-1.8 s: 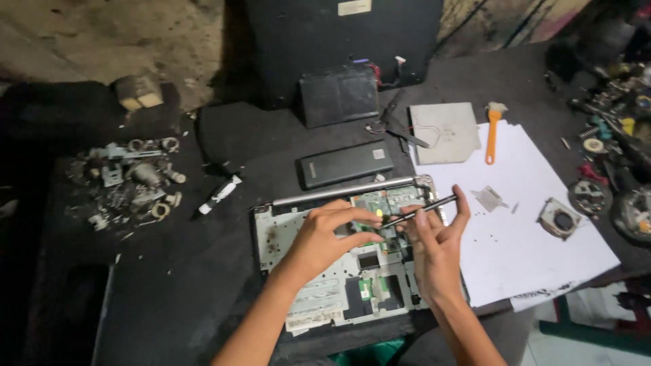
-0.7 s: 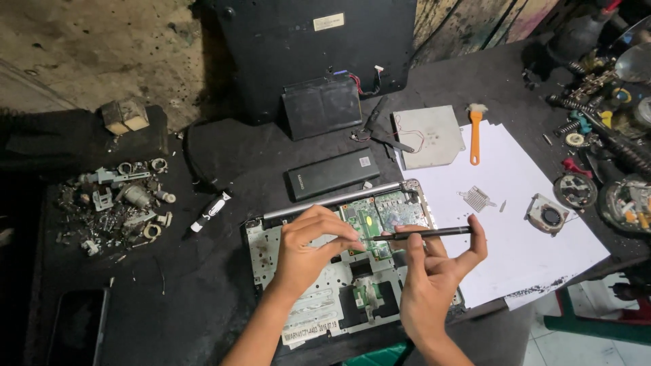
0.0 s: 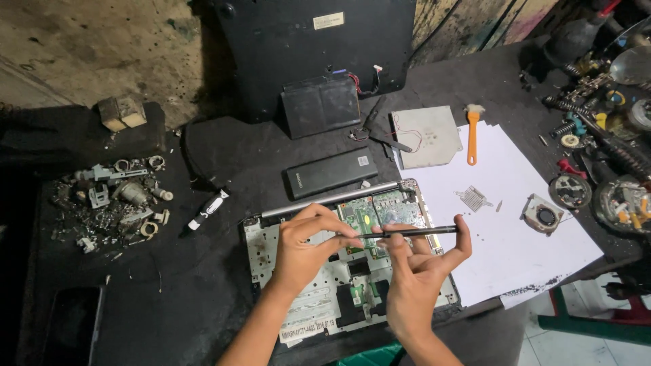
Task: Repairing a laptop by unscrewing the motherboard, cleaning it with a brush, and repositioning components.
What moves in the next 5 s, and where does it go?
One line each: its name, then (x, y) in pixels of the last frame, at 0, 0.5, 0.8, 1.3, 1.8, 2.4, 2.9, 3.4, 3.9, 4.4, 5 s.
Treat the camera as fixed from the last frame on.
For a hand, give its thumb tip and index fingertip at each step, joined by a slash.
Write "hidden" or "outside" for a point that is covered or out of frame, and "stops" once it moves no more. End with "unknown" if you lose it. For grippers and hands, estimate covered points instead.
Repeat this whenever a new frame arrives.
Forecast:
black precision screwdriver: (411, 233) (377, 174) (361, 179) (351, 186) (347, 191) (347, 187) (349, 185) (347, 191) (352, 191) (533, 244) (522, 243)
left hand: (362, 244)/(356, 232) (345, 232)/(337, 198) (341, 234)/(336, 200) (343, 237)/(333, 207) (344, 236)/(332, 209) (344, 236)/(331, 209) (345, 235)/(333, 208) (344, 236)/(333, 210) (347, 235)/(338, 208) (348, 237)/(345, 209) (347, 241)/(343, 210)
right hand: (397, 234)/(452, 216) (365, 187)/(401, 144) (354, 193)/(374, 154) (353, 198)/(360, 165) (346, 205)/(350, 177) (346, 200)/(346, 160) (346, 200)/(351, 158) (348, 203)/(349, 166) (352, 202)/(361, 165) (509, 248)/(577, 239) (500, 248)/(562, 241)

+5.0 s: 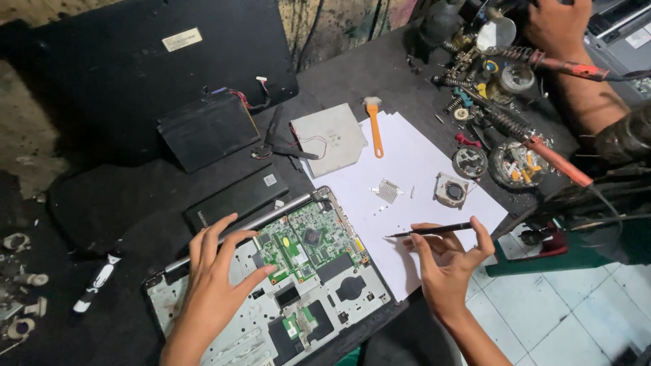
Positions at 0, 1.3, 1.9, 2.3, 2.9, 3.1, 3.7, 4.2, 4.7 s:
black precision screwdriver: (432, 231) (362, 163) (360, 164) (360, 163) (356, 161) (355, 161) (355, 161) (353, 158) (356, 155)
left hand: (270, 272)/(260, 239) (295, 292)/(300, 248) stops
right hand: (416, 239)/(463, 221) (348, 173)/(386, 131) (345, 173)/(381, 133) (344, 170)/(379, 129) (341, 167)/(372, 129) (341, 168)/(371, 130) (340, 166)/(371, 130) (338, 165)/(366, 129) (344, 160)/(375, 125)

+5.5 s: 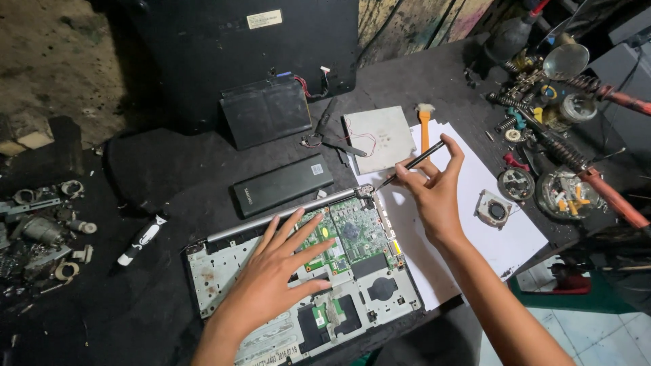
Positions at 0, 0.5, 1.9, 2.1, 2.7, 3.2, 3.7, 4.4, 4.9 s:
black precision screwdriver: (411, 165) (409, 165) (409, 165) (409, 166) (411, 166) (390, 180) (386, 176) (395, 181) (387, 182)
right hand: (399, 170)/(438, 136) (395, 170)/(433, 139) (397, 172)/(433, 140) (396, 173)/(433, 141) (397, 174)/(436, 141) (383, 193)/(405, 169) (377, 187)/(393, 157) (385, 189)/(401, 166) (376, 190)/(388, 160)

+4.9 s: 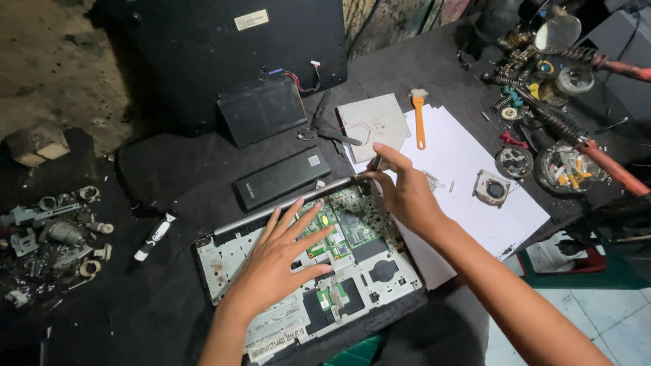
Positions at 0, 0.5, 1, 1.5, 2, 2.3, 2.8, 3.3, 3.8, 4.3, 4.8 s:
black precision screwdriver: (373, 165) (506, 208) (495, 215) (463, 219) stops
small silver heatsink: (431, 182) (431, 182) (431, 182) (427, 181) (430, 177) (410, 178) (348, 211) stops
right hand: (371, 177)/(379, 145) (488, 206)/(535, 188) (478, 215)/(495, 181) (424, 192)/(424, 169) (427, 191)/(426, 167) (408, 182)/(410, 169) (348, 215)/(350, 206) stops

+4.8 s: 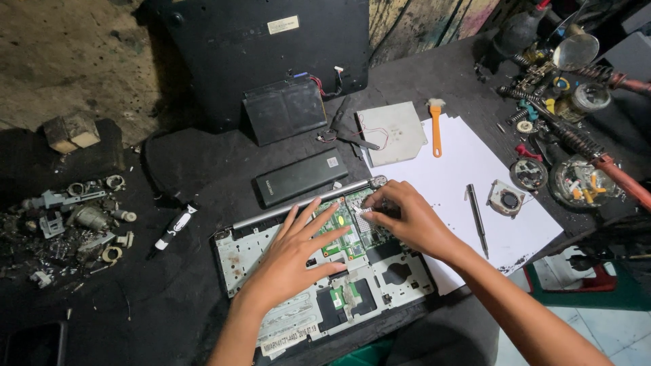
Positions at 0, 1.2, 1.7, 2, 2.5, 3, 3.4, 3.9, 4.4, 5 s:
black precision screwdriver: (478, 220) (480, 213) (515, 190) (500, 188) (489, 190) (513, 188) (439, 204) (412, 212) (412, 214) (426, 201)
right hand: (364, 217)/(366, 209) (477, 220)/(486, 232) (492, 200)/(550, 170) (479, 195)/(530, 175) (470, 197)/(519, 176) (489, 193)/(550, 176) (412, 225)/(461, 186) (397, 232)/(436, 194) (396, 234)/(436, 196) (405, 209)/(445, 179)

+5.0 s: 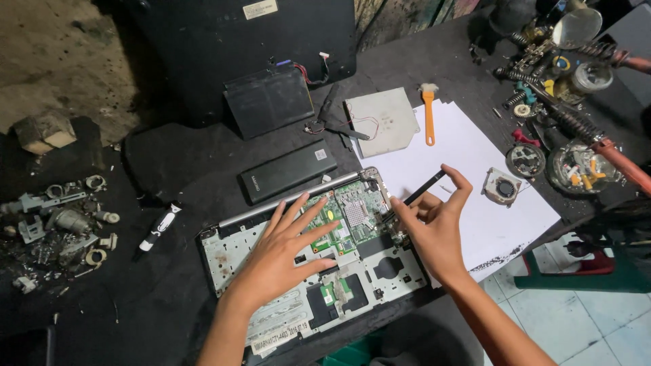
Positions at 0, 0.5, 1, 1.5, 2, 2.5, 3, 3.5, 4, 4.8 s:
black precision screwdriver: (415, 195) (408, 195) (406, 204) (390, 223) (388, 226) (390, 221) (383, 220) (388, 217) (373, 219) (373, 199)
right hand: (395, 202)/(436, 170) (389, 200)/(430, 169) (385, 213)/(433, 179) (389, 234)/(407, 218) (377, 236)/(403, 224) (378, 232)/(413, 216) (387, 234)/(392, 213) (387, 232)/(404, 207) (372, 230)/(380, 209) (358, 224)/(357, 202)

